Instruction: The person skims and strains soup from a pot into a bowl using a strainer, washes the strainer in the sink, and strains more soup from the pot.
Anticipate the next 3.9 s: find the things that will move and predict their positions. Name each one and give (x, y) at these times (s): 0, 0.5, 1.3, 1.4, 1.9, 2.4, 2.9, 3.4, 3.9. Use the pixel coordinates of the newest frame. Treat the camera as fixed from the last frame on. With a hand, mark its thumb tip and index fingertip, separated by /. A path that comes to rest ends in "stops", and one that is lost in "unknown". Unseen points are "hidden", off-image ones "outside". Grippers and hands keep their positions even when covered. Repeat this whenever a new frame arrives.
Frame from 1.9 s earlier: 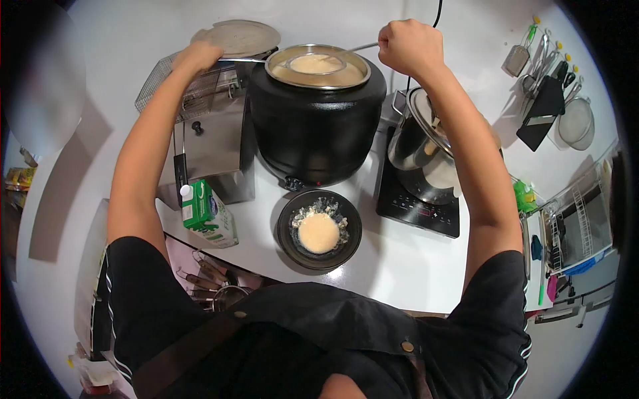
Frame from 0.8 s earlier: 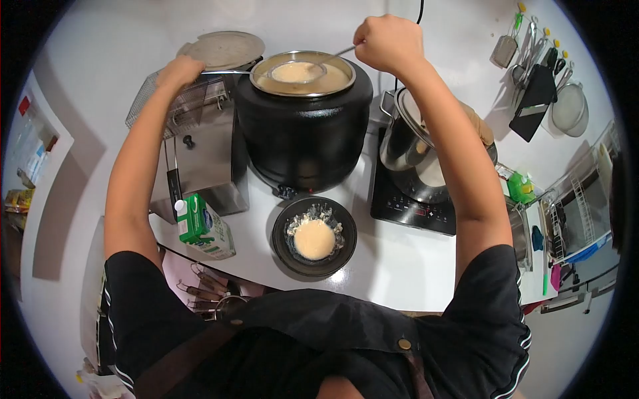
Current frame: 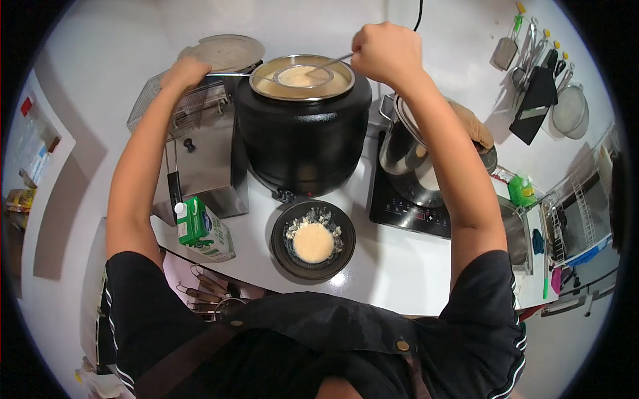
metal mesh skimmer strainer: (299, 77) (302, 77) (294, 77) (294, 79) (301, 127) (313, 236) (308, 235) stops
pair of long metal chopsticks: (333, 62) (332, 60) (366, 91) (381, 99) (418, 177) (365, 234) (363, 223) (372, 218) (372, 221)
left hand: (205, 71)/(198, 69) (207, 67)/(197, 69) (197, 73)/(185, 80) (196, 75)/(183, 84) (187, 163)/(173, 184) (256, 275)/(245, 279) (236, 282)/(232, 278) (235, 283)/(238, 271) (233, 283)/(238, 271)
right hand: (370, 53)/(361, 49) (370, 57)/(361, 52) (405, 112)/(399, 101) (417, 126)/(413, 114) (445, 217)/(446, 207) (405, 245)/(400, 239) (399, 239)/(396, 233) (403, 242)/(400, 234) (400, 249)/(399, 241)

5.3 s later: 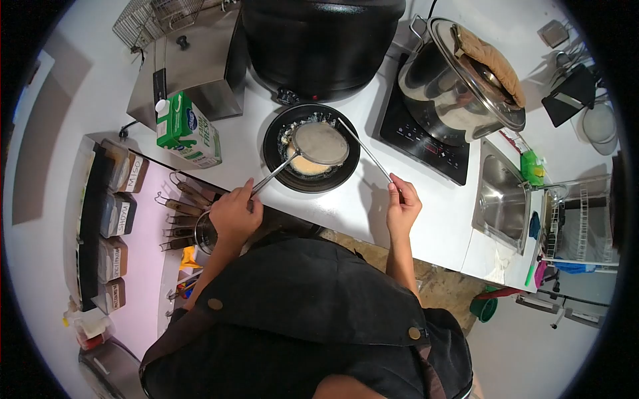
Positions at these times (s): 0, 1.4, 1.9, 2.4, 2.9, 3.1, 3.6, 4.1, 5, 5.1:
metal mesh skimmer strainer: (318, 144) (310, 147) (288, 122) (272, 63) outside outside outside outside outside outside
pair of long metal chopsticks: (367, 152) (372, 152) (372, 150) (377, 151) (408, 163) (418, 170) (422, 168) (423, 172) (429, 171) (429, 170)
left hand: (252, 196)/(252, 180) (259, 195)/(253, 202) (248, 186)/(256, 209) (216, 163)/(226, 170) outside outside outside outside outside outside
right hand: (392, 183)/(392, 176) (396, 184)/(395, 176) (396, 184)/(395, 177) (400, 183)/(401, 175) (422, 199)/(425, 190) (429, 208)/(431, 200) (432, 205)/(434, 199) (432, 209)/(435, 202) (437, 209)/(440, 202) (437, 208)/(440, 201)

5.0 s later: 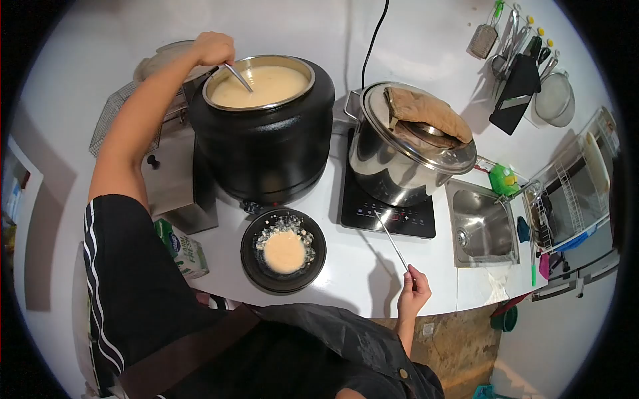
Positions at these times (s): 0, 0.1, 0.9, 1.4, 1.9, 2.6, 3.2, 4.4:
metal mesh skimmer strainer: (243, 82) (237, 82) (262, 92) (258, 89) (256, 78) (254, 75) (257, 82) (259, 83)
pair of long metal chopsticks: (392, 241) (393, 240) (382, 240) (381, 239) (379, 239) (379, 239) (353, 115) (291, 70)
left hand: (229, 61)/(224, 59) (215, 60)/(209, 62) (181, 76)/(173, 85) (174, 78)/(172, 87) (169, 70)/(164, 82) (165, 74)/(160, 84) (167, 77)/(162, 88) (166, 85)/(158, 92)
right hand: (409, 273)/(410, 266) (409, 272)/(410, 265) (402, 268)/(402, 262) (400, 267)/(401, 261) (399, 268)/(400, 262) (398, 267)/(399, 260) (416, 151)/(410, 138) (327, 66)/(324, 59)

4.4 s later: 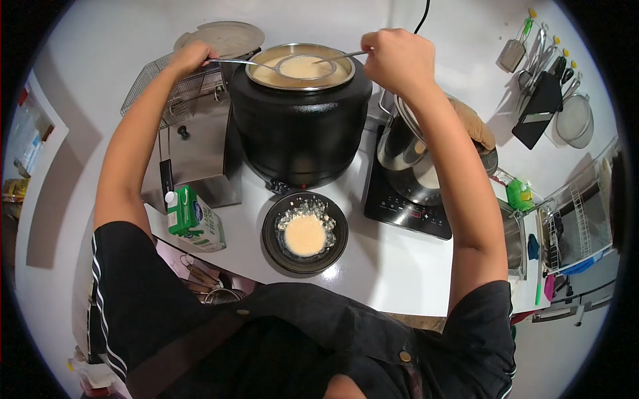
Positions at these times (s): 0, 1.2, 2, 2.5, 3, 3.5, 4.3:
metal mesh skimmer strainer: (301, 68) (297, 70) (295, 67) (300, 64) (299, 65) (300, 68) (294, 54)
pair of long metal chopsticks: (340, 57) (344, 65) (346, 61) (356, 68) (365, 69) (373, 73) (392, 225)
left hand: (209, 58)/(201, 64) (204, 54)/(194, 60) (202, 54)/(190, 62) (205, 55)/(195, 62) (203, 59)/(194, 65) (203, 60)/(195, 67) (228, 100)/(228, 115)
right hand: (374, 58)/(371, 51) (384, 68)/(379, 61) (383, 61)/(377, 55) (396, 89)/(392, 80) (401, 89)/(397, 79) (402, 106)/(401, 95) (417, 252)/(417, 248)

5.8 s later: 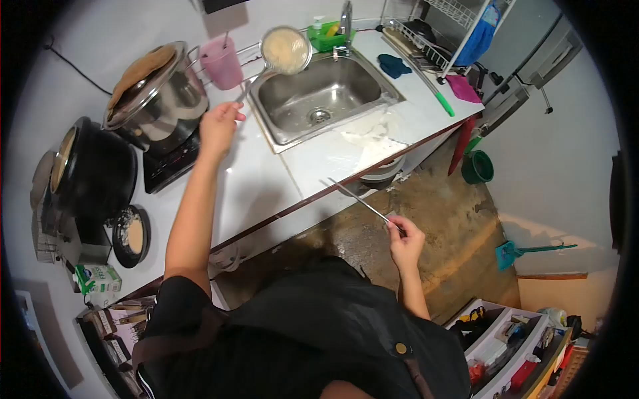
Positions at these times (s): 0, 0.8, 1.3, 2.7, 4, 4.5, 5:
metal mesh skimmer strainer: (285, 51) (288, 111) (283, 101) (296, 106) (312, 94) (329, 75) (339, 72)
pair of long metal chopsticks: (361, 201) (401, 197) (400, 195) (408, 200) (445, 122) (362, 41) (370, 43)
left hand: (237, 106)/(242, 105) (246, 146)/(250, 132) (250, 139)/(244, 140) (257, 128)/(250, 140) (277, 130)/(266, 139) (299, 103)/(285, 111) (315, 102)/(302, 109)
right hand: (391, 223)/(391, 218) (421, 218)/(421, 215) (421, 216)/(421, 214) (427, 221)/(427, 218) (421, 120)/(412, 133) (340, 67)/(336, 64) (335, 63)/(331, 61)

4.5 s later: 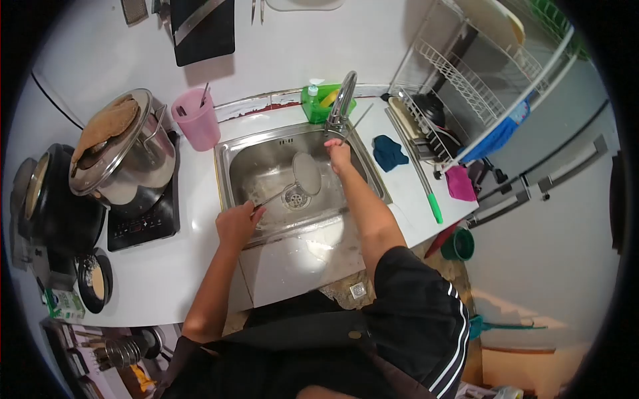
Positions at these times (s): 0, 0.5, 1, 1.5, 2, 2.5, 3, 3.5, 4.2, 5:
metal mesh skimmer strainer: (306, 175) (320, 168) (328, 166) (333, 161) (331, 160) (325, 152) (330, 146) (340, 137) (329, 130) (313, 127)
pair of long metal chopsticks: (359, 120) (368, 124) (377, 129) (418, 170) (417, 175) (414, 177) (413, 177) (420, 181) (421, 182) (423, 187)
left hand: (263, 207)/(248, 212) (283, 205)/(268, 211) (290, 199)/(275, 204) (288, 196)/(273, 200) (281, 198)/(266, 203) (277, 196)/(261, 201) (282, 187)/(267, 193) (291, 175)/(277, 180) (283, 175)/(267, 181) (273, 177)/(257, 186)
right hand: (327, 147)/(324, 143) (324, 138)/(321, 136) (350, 143)/(348, 138) (384, 175)/(384, 176) (380, 184)/(381, 185) (376, 187)/(377, 189) (376, 188)/(377, 190) (383, 190)/(383, 192) (385, 190)/(385, 192) (388, 193)/(388, 195)

